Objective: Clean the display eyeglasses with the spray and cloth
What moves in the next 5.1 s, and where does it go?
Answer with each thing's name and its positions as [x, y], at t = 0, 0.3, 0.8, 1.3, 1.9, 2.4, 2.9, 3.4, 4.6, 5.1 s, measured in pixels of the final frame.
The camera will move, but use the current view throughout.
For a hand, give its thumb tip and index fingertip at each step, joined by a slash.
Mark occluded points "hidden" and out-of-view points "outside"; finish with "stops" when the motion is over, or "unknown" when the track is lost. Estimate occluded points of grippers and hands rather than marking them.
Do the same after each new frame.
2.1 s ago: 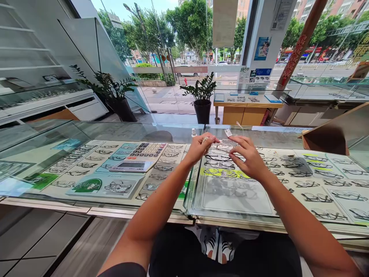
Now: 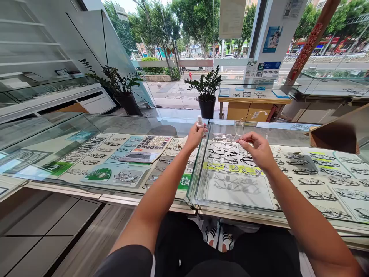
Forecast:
clear-framed eyeglasses: [241, 132] [243, 128] [231, 136] [230, 138] [239, 132] [244, 131] stops
small spray bottle with white top: [199, 124] [211, 131] [219, 137] [218, 136] [227, 146] [202, 126] [201, 131] stops
beige cleaning cloth: [185, 135] [186, 140] [186, 140] [186, 140] [186, 140] [186, 140] hidden hidden [221, 142] [226, 146]
left hand: [205, 129]/[205, 127] [203, 118]/[214, 133] [225, 136]/[222, 140] [224, 134]/[220, 139] [235, 151]/[229, 148] [207, 131]/[206, 129] [205, 136]/[202, 134] [194, 137]/[194, 127] [227, 137]/[222, 137] [230, 139]/[224, 139]
right hand: [239, 141]/[242, 143] [242, 139]/[244, 141] [233, 145]/[235, 147] [232, 147]/[233, 149] [241, 139]/[241, 141] [244, 136]/[246, 139] [243, 137]/[245, 139] [243, 137]/[245, 140] [247, 136]/[247, 139] [247, 136]/[247, 139]

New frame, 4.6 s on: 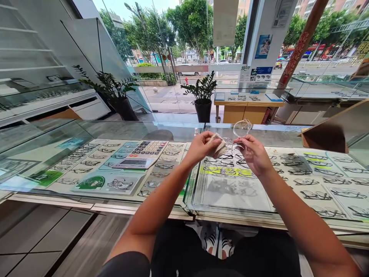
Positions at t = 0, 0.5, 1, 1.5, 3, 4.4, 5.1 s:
clear-framed eyeglasses: [240, 135] [240, 136] [239, 137] [238, 136] [237, 137] [225, 139] [226, 142]
beige cleaning cloth: [217, 145] [222, 150] [224, 151] [228, 154] [229, 157] [217, 144] [219, 146]
left hand: [222, 141]/[217, 140] [226, 142]/[220, 142] [227, 143]/[220, 144] [228, 143]/[226, 147] [233, 149]/[235, 151] [217, 133]/[221, 136] [225, 145]/[223, 141]
right hand: [242, 139]/[242, 142] [242, 139]/[242, 142] [240, 140]/[240, 142] [238, 141]/[239, 142] [236, 143]/[238, 146] [229, 150]/[231, 153] [229, 152]/[231, 155]

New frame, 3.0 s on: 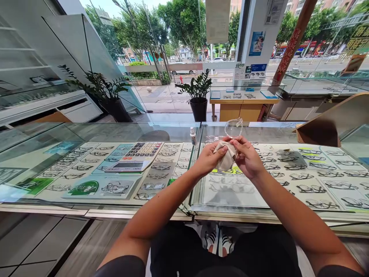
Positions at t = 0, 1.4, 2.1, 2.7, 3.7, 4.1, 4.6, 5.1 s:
clear-framed eyeglasses: [233, 135] [222, 138] [222, 141] [221, 146] [219, 142] [224, 140] [223, 144] [221, 120]
beige cleaning cloth: [225, 156] [213, 143] [215, 145] [218, 149] [204, 139] [207, 145] [209, 147] [192, 131]
left hand: [230, 148]/[231, 150] [213, 132]/[217, 135] [222, 144]/[220, 140] [226, 145]/[219, 147] [207, 130]/[208, 131] [219, 141]/[217, 140] [228, 154]/[221, 132] [215, 130]/[199, 111]
right hand: [232, 142]/[234, 145] [226, 149]/[227, 152] [225, 151]/[227, 154] [221, 157]/[224, 161] [232, 145]/[232, 148] [237, 141]/[236, 144] [235, 147]/[236, 153] [239, 133]/[243, 117]

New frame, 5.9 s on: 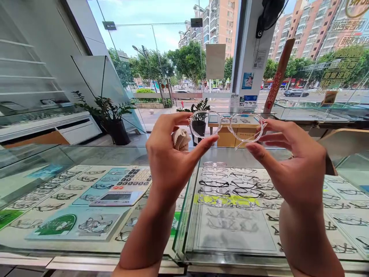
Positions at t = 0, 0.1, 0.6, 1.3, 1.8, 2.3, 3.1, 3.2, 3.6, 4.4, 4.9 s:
clear-framed eyeglasses: [227, 127] [227, 127] [228, 124] [228, 123] [231, 121] [237, 123] [234, 122] [234, 124] [232, 124] [239, 119] [242, 128]
beige cleaning cloth: [180, 139] [181, 138] [185, 137] [189, 138] [191, 136] [194, 137] [191, 137] [191, 138] [192, 139] [210, 151] [217, 158]
left hand: [218, 141]/[197, 117] [218, 141]/[198, 117] [217, 138]/[200, 118] [220, 136]/[202, 117] [220, 135]/[199, 111] [223, 136]/[203, 113] [226, 135]/[200, 112] [226, 136]/[201, 114] [228, 137]/[199, 117] [220, 124]/[221, 129] [230, 129]/[232, 140]
right hand: [245, 146]/[260, 121] [245, 145]/[260, 120] [247, 141]/[259, 118] [251, 139]/[257, 119] [268, 127]/[264, 117] [271, 121]/[268, 120] [271, 122]/[271, 120] [271, 122]/[269, 121] [267, 121]/[264, 121] [238, 138]/[238, 129] [240, 138]/[239, 138]

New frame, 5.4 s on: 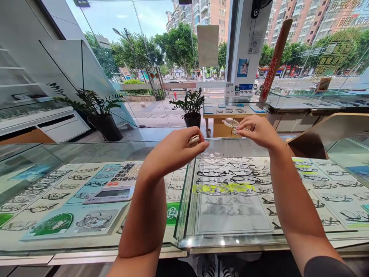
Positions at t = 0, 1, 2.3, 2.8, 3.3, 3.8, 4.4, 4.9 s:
clear-framed eyeglasses: [232, 124] [241, 155] [241, 159] stops
beige cleaning cloth: [194, 140] [199, 156] hidden [204, 161] [203, 166] [207, 171] stops
left hand: [209, 145]/[201, 148] [208, 164]/[200, 166] [217, 192]/[216, 186] [217, 158]/[211, 160] [214, 161]/[209, 165] [221, 172]/[215, 163] [219, 168]/[214, 160] [222, 172]/[217, 164]
right hand: [236, 132]/[238, 134] [243, 156]/[240, 155] [242, 141]/[250, 145] [227, 161]/[236, 164] [216, 167]/[218, 167] [220, 164]/[223, 166] [225, 157]/[227, 160] [225, 158]/[236, 146]

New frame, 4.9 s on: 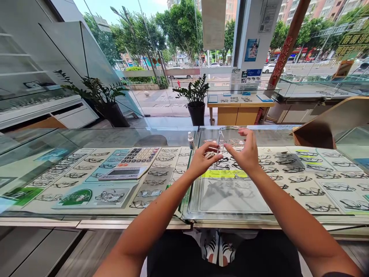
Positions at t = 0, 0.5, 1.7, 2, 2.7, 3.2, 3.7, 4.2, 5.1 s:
clear-framed eyeglasses: [227, 139] [228, 139] [224, 142] [226, 141] [227, 140] [227, 140] [222, 146] [217, 151] [222, 141]
small spray bottle with white top: [190, 139] [190, 139] [190, 139] [190, 139] [190, 139] [191, 136] [203, 146] [205, 148] [203, 143]
beige cleaning cloth: [209, 155] [209, 155] [208, 155] [185, 143] [179, 148] stops
left hand: [224, 157]/[219, 149] [224, 156]/[218, 149] [223, 155]/[217, 145] [193, 135]/[194, 137] [196, 144]/[191, 143] [197, 140]/[198, 138] [206, 142]/[207, 149] [209, 144]/[208, 150] [208, 145]/[206, 145]
right hand: [226, 143]/[238, 133] [233, 147]/[235, 130] [222, 148]/[220, 147] [223, 146]/[222, 147] [223, 146]/[221, 146] [225, 145]/[222, 145] [218, 152]/[220, 161] [215, 156]/[218, 164] [223, 146]/[219, 146]

